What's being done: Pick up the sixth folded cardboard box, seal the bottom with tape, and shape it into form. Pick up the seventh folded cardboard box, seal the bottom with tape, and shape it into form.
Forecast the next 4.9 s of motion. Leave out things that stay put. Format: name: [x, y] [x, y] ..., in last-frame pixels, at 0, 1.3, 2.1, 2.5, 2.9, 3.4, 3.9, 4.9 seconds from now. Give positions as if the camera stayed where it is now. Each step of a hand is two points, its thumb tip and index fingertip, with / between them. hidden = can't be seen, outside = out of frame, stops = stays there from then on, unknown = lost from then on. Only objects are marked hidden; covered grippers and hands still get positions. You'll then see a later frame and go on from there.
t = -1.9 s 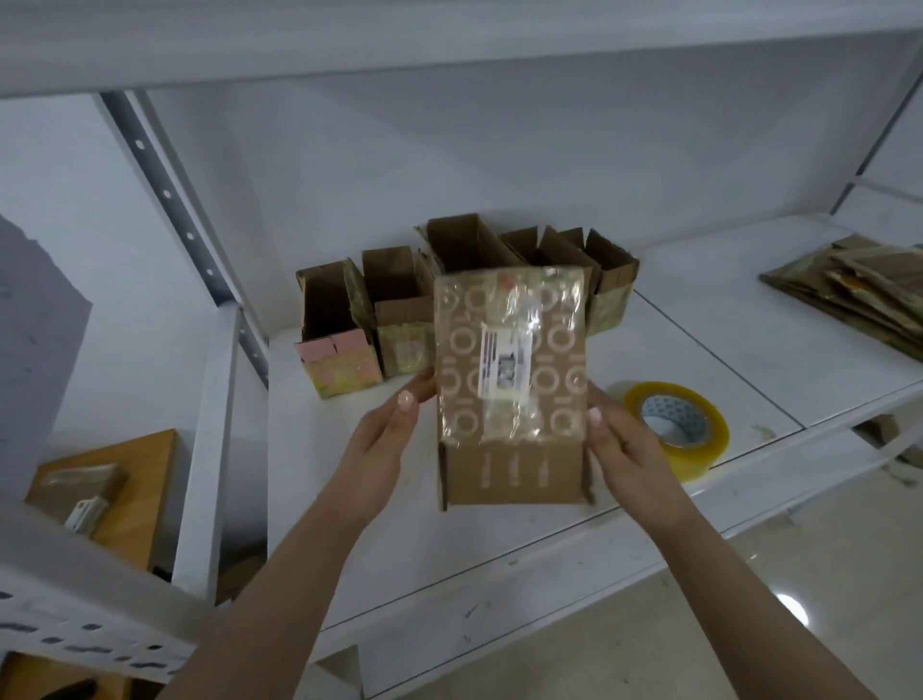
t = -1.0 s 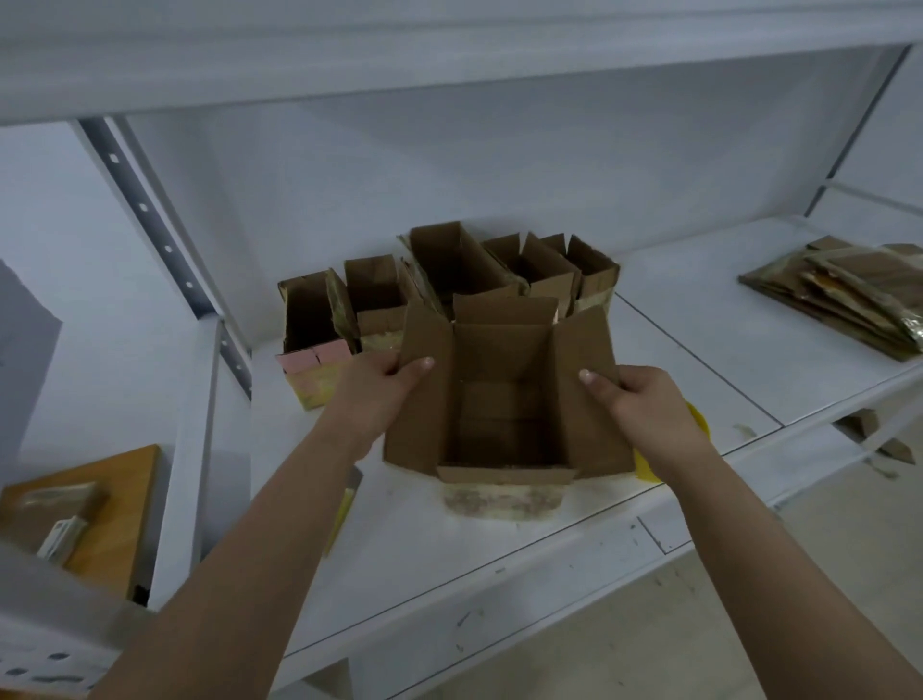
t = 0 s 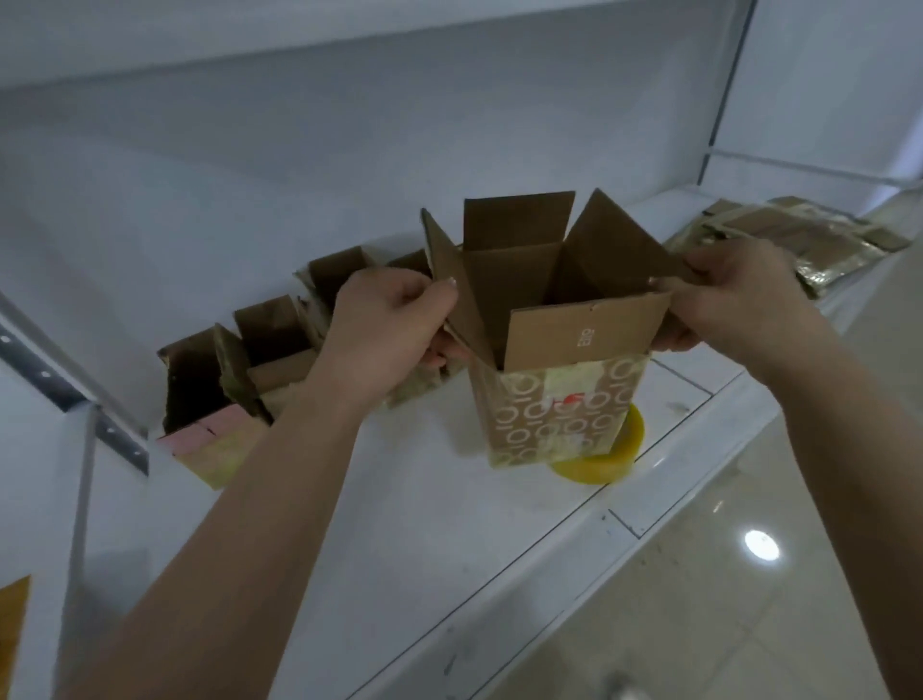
ring-patterned cardboard box: [551, 346] [582, 264] [533, 252] stops
brown cardboard box with printed text: [800, 238] [800, 238] [800, 238] [800, 238] [800, 238] [800, 238] [826, 223] [796, 235]
left hand: [445, 278]/[464, 316] [509, 285]/[494, 269] [489, 293]/[483, 281] [534, 269]/[523, 247] [685, 265]/[672, 247] [844, 250]/[830, 236] [839, 225]/[815, 216] [798, 266]/[764, 244]
right hand: [653, 282]/[644, 297] [634, 224]/[632, 227] [581, 234]/[570, 233] [615, 238]/[608, 208] [750, 267]/[752, 238] [874, 254]/[875, 232] [881, 229]/[872, 213] [848, 194]/[874, 194]

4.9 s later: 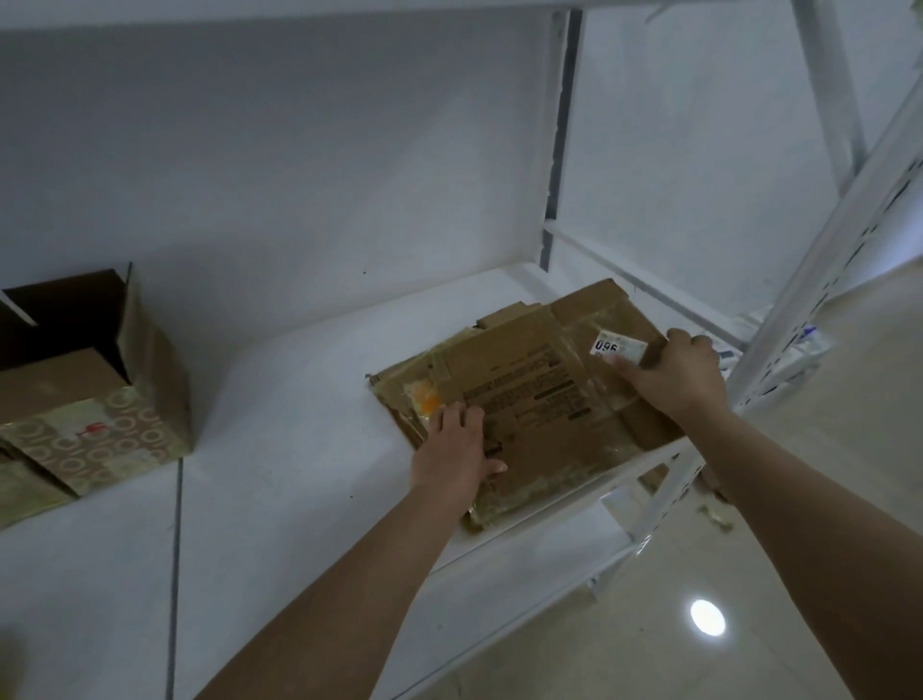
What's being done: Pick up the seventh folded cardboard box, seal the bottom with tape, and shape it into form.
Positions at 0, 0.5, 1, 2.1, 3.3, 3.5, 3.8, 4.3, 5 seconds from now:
brown cardboard box with printed text: [541, 397] [535, 387] [379, 439] hidden outside outside outside outside outside
left hand: [502, 459]/[478, 409] [462, 398]/[425, 374] [290, 388]/[270, 361] outside outside outside outside outside outside
right hand: [605, 355]/[662, 353] [639, 327]/[664, 336] [542, 365]/[554, 389] outside outside outside outside outside outside

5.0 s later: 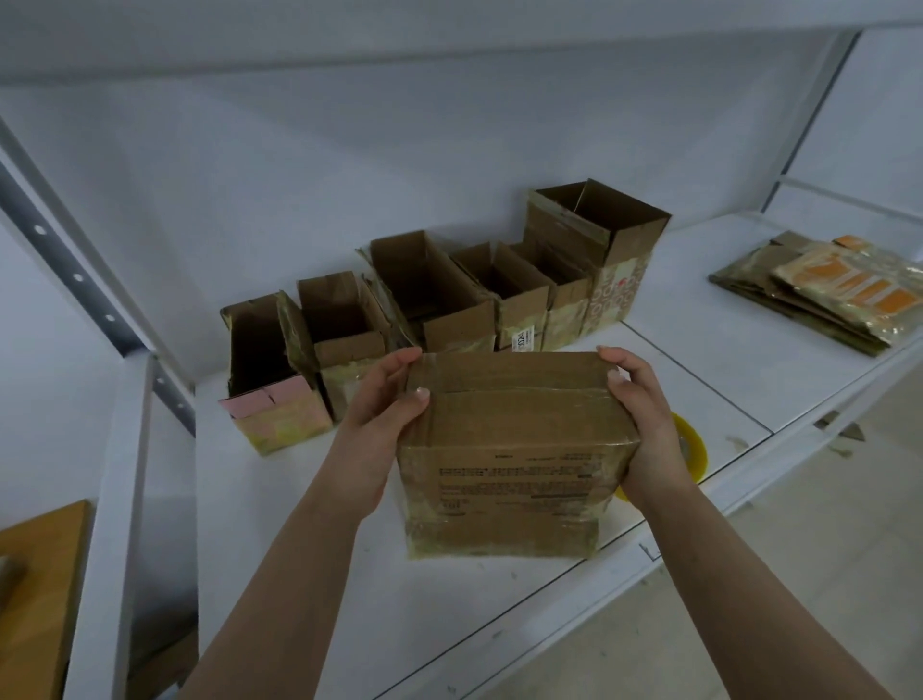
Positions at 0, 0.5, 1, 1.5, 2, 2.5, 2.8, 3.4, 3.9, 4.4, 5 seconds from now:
brown cardboard box with printed text: [512, 455] [522, 451] [522, 449] [524, 462] [525, 465] [525, 465] [525, 465] [525, 465] [532, 461] [546, 463] [546, 463]
yellow tape roll: [678, 452] [678, 452] [660, 446] [613, 354] [559, 363] [589, 334] [556, 334] [539, 343] [535, 342] [537, 337] [623, 327]
left hand: [422, 390]/[424, 352] [457, 379]/[462, 351] [458, 379]/[465, 351] [469, 380]/[475, 347] [449, 332]/[461, 363] [409, 345]/[413, 380] [390, 361]/[393, 384] [381, 399]/[392, 431] [407, 441]/[403, 461] [515, 393]/[483, 331] [511, 405]/[457, 331]
right hand: [611, 367]/[598, 352] [648, 371]/[635, 345] [644, 478]/[636, 434] [624, 323]/[582, 320] [524, 339]/[521, 354] [554, 267]/[538, 293] [537, 271]/[525, 305] [510, 271]/[499, 302] [499, 266]/[492, 300] [515, 245]/[498, 304] [607, 244]/[594, 303]

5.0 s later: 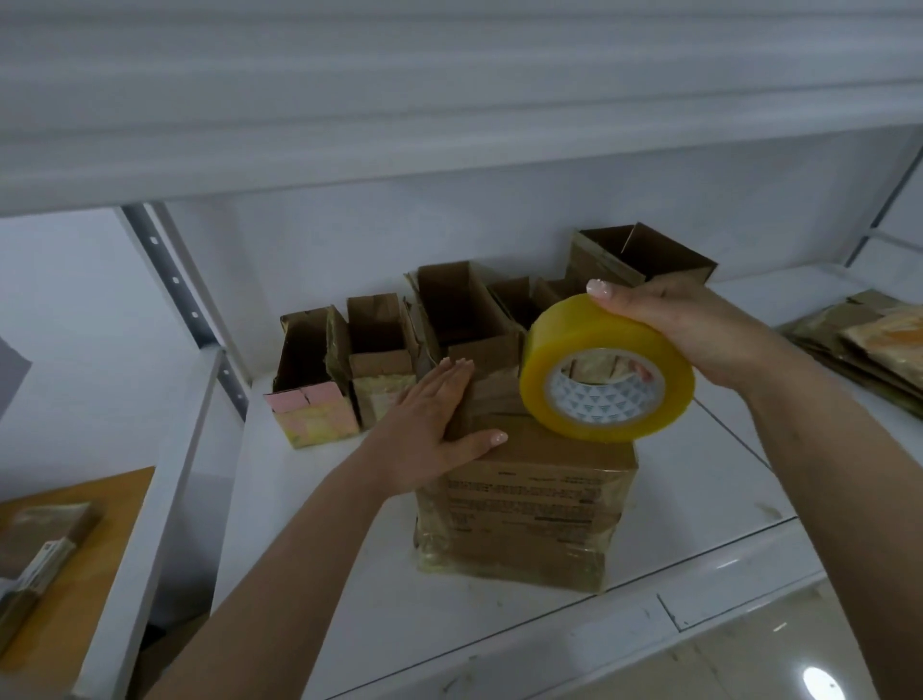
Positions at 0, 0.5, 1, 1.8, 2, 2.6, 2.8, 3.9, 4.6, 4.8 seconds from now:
brown cardboard box with printed text: [522, 491] [532, 480] [530, 477] [508, 450] [502, 459] [511, 461] [511, 461] [492, 458] [505, 460] [501, 462]
yellow tape roll: [606, 371] [721, 441] [688, 477] [652, 517] [647, 525] [644, 524] [642, 524] [652, 525] [705, 552] [699, 556]
yellow utility knife: [310, 568] [310, 568] [310, 568] [310, 568] [310, 568] [310, 568] [353, 544] [610, 400] [626, 444] [632, 456]
left hand: [506, 432]/[471, 358] [495, 436]/[470, 362] [497, 426]/[469, 360] [567, 502]/[579, 392] [575, 526]/[593, 441] [446, 442]/[439, 420] [352, 535]/[323, 508] [599, 390]/[598, 427] [619, 433]/[600, 465] [619, 439]/[595, 463]
right hand: [587, 293]/[595, 345] [639, 373]/[678, 400] [620, 409]/[651, 442] [604, 426]/[622, 464] [591, 467]/[627, 505] [601, 444]/[629, 479] [600, 445]/[630, 483] [627, 476]/[630, 487] [659, 470]/[640, 477] [654, 471]/[638, 480]

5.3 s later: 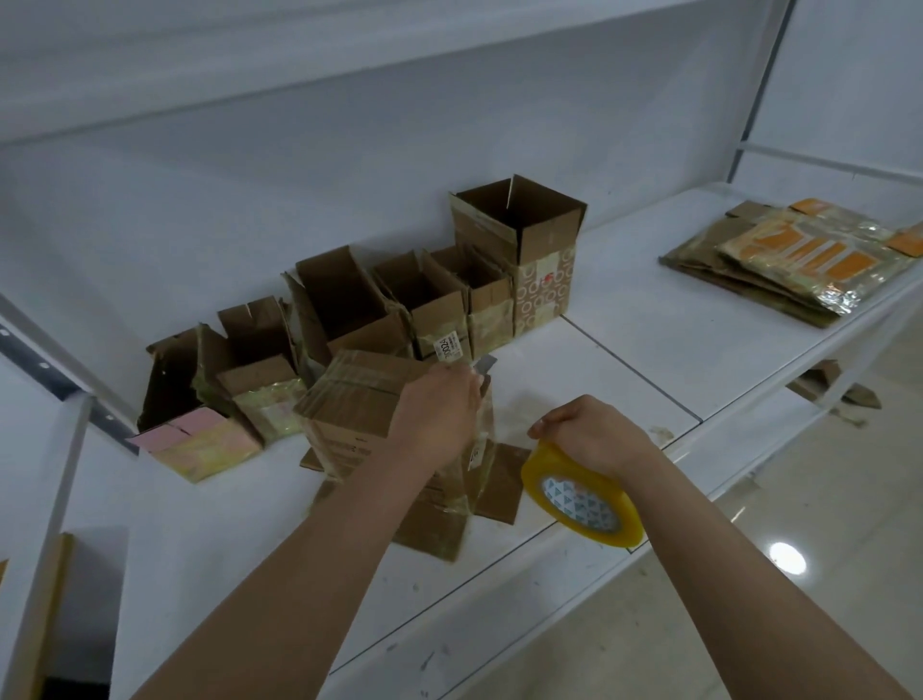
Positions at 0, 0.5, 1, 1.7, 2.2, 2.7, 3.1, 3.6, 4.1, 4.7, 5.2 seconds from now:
brown cardboard box with printed text: [401, 445] [397, 442] [398, 444] [389, 451] [392, 500] [382, 503] [395, 481] stops
yellow tape roll: [583, 497] [575, 502] [609, 506] [608, 499] [531, 467] [498, 493] [519, 500] [531, 469] [531, 472] [557, 482] [549, 474]
yellow utility knife: [477, 372] [482, 371] [489, 373] [475, 390] [437, 497] [240, 470] [320, 433] [274, 445] [260, 495] [240, 563] [240, 563]
left hand: [478, 371]/[466, 390] [501, 401]/[474, 384] [484, 404]/[470, 375] [476, 419]/[459, 359] [450, 512]/[474, 448] [278, 448]/[301, 446] [361, 413]/[379, 416] [301, 431]/[323, 432] [333, 371]/[342, 350] [533, 380]/[513, 394] [410, 338]/[396, 361]
right hand: [540, 425]/[525, 428] [538, 423]/[519, 425] [568, 425]/[553, 427] [569, 417]/[560, 423] [503, 384]/[488, 393] [467, 409]/[453, 415] [482, 419]/[467, 425] [498, 371]/[491, 375] [497, 375]/[477, 373] [536, 392]/[534, 365] [490, 421]/[515, 367]

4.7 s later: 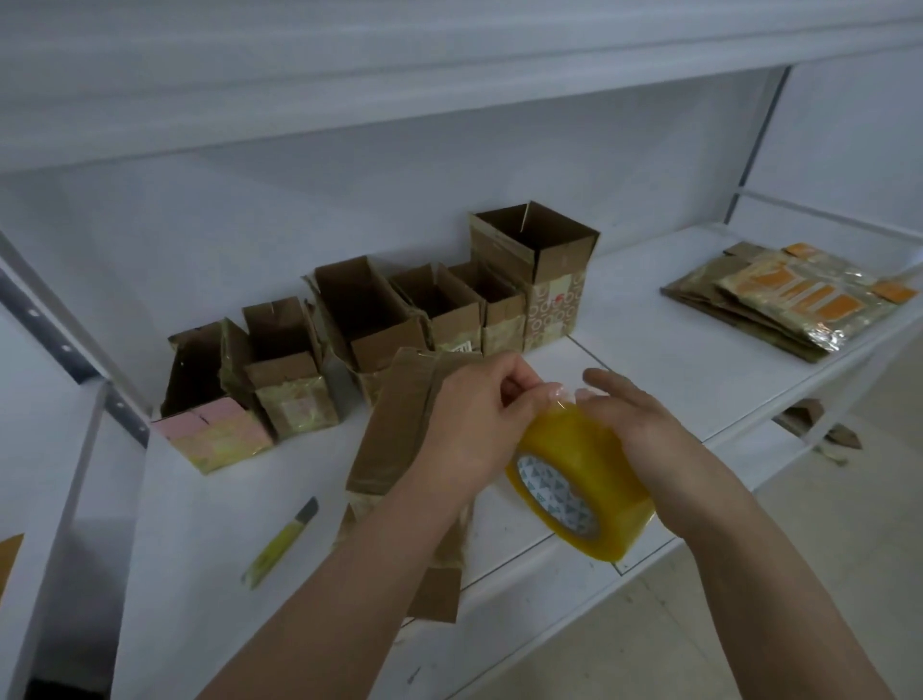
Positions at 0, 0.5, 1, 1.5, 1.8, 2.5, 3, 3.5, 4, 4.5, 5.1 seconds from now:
yellow tape roll: [577, 481] [576, 468] [581, 510] [579, 562] [575, 563] [537, 576] [535, 574] [534, 575] [563, 600] [563, 594] [559, 623]
yellow utility knife: [280, 543] [280, 543] [280, 543] [280, 543] [280, 543] [280, 543] [292, 525] [377, 402] [443, 433] [483, 503] [466, 449]
left hand: [559, 384]/[541, 396] [448, 338]/[436, 358] [309, 382]/[300, 401] [293, 448]/[281, 478] [303, 451]/[291, 480] [359, 498]/[366, 534] [296, 537]/[286, 525] [413, 401]/[434, 429] [460, 433]/[455, 476] [491, 500]/[466, 533] [484, 460]/[458, 487]
right hand: [563, 395]/[558, 372] [530, 413]/[542, 372] [518, 432]/[528, 415] [489, 470]/[525, 468] [488, 478]/[528, 477] [465, 494]/[499, 496] [462, 491]/[497, 496] [466, 491]/[498, 497] [492, 518]/[504, 512] [517, 506]/[499, 519] [506, 519]/[501, 541]

